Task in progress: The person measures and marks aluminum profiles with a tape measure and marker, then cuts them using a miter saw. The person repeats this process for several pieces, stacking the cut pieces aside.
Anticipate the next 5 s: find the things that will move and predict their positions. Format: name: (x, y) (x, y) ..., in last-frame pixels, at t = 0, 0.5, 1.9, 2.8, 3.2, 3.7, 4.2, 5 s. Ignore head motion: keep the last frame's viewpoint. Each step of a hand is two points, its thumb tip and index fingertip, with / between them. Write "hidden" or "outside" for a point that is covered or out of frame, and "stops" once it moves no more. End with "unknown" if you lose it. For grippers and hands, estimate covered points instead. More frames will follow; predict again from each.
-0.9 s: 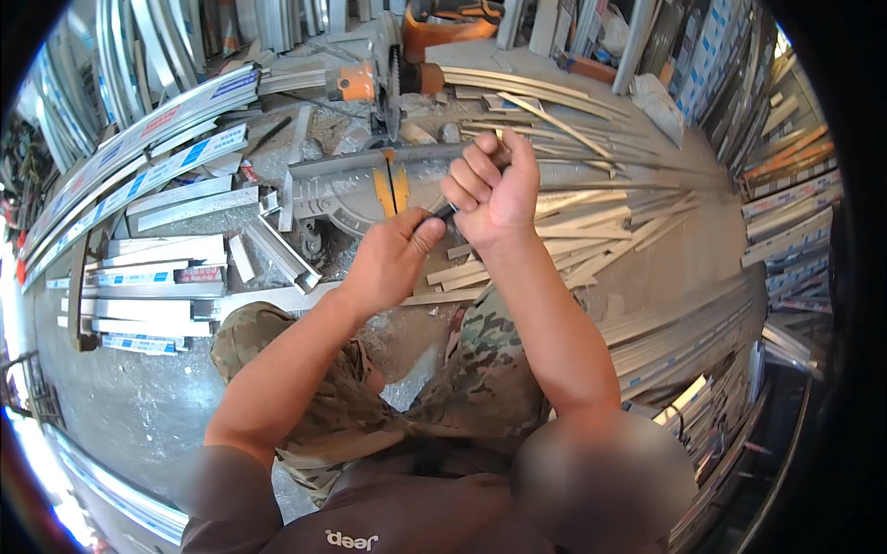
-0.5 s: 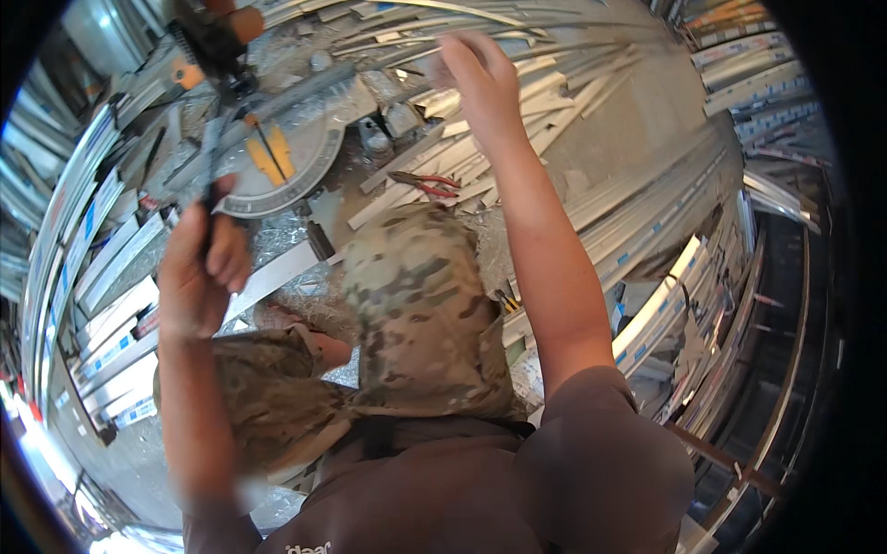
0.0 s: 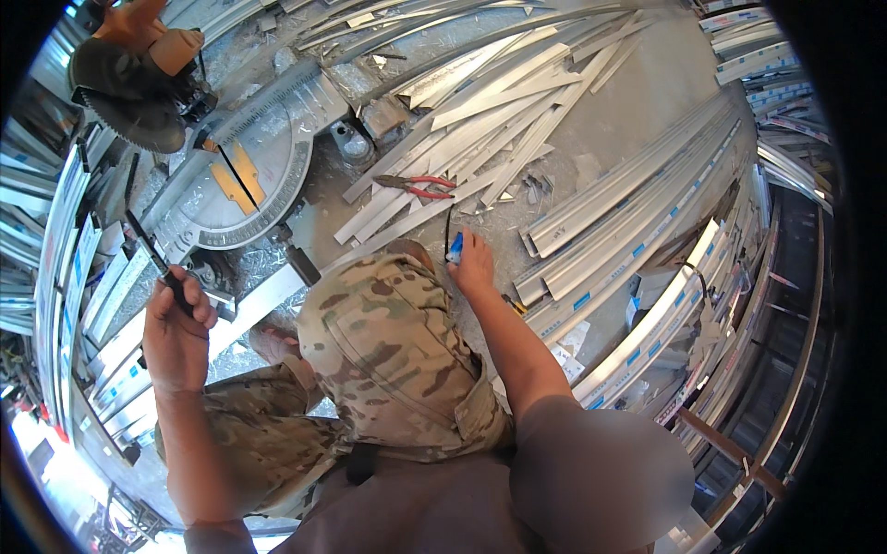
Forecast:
black marker: (170, 280) (182, 269) (193, 263) (193, 267) (250, 278) (451, 242) (483, 267) (483, 267)
blue tape measure: (456, 248) (409, 157) stops
long aluminum profile: (432, 209) (432, 209) (439, 198) (448, 146) (437, 118) stops
bunch of small gray metal scraps: (538, 187) (538, 187) (538, 187) (538, 187) (538, 187) (538, 187) (538, 187) (506, 183)
triangular aluminum offcut: hidden hidden (481, 207) (481, 207) (481, 207) (481, 207) (494, 189) (563, 98)
left hand: (166, 289)/(179, 271) (181, 286)/(196, 273) (191, 286)/(208, 277) (190, 290)/(209, 282) (246, 286)/(249, 269) (311, 292)/(310, 263) (303, 302)/(302, 288) (307, 303)/(308, 292)
right hand: (449, 262)/(466, 229) (423, 171)/(443, 162) (417, 224)/(412, 217) (472, 133)/(466, 116) (319, 257)/(301, 244) (442, 221)/(442, 235) (490, 185)/(510, 191) (484, 197)/(508, 177)

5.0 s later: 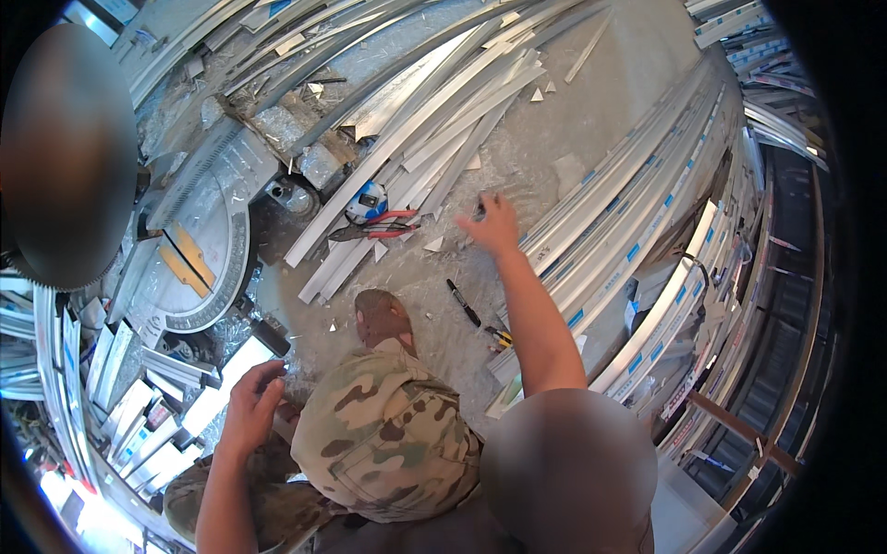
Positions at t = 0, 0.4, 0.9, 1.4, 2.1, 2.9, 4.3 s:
bunch of small gray metal scraps: (481, 209) (428, 250) (441, 245) (348, 40) (328, 56) (305, 76) hidden
handful of small aluminum offcuts: hidden hidden hidden (399, 256) (393, 252) (390, 268) (433, 217)
left hand: (278, 383)/(278, 367) (229, 411)/(223, 383) (216, 438)/(203, 406) (212, 442)/(199, 409) (222, 432)/(210, 398) (224, 438)/(212, 405) (225, 427)/(215, 395)
right hand: (460, 222)/(485, 194) (420, 259)/(433, 229) (442, 246)/(451, 237) (435, 146)/(452, 124) (390, 263)/(408, 229) (400, 273)/(398, 254) (434, 229)/(446, 203)

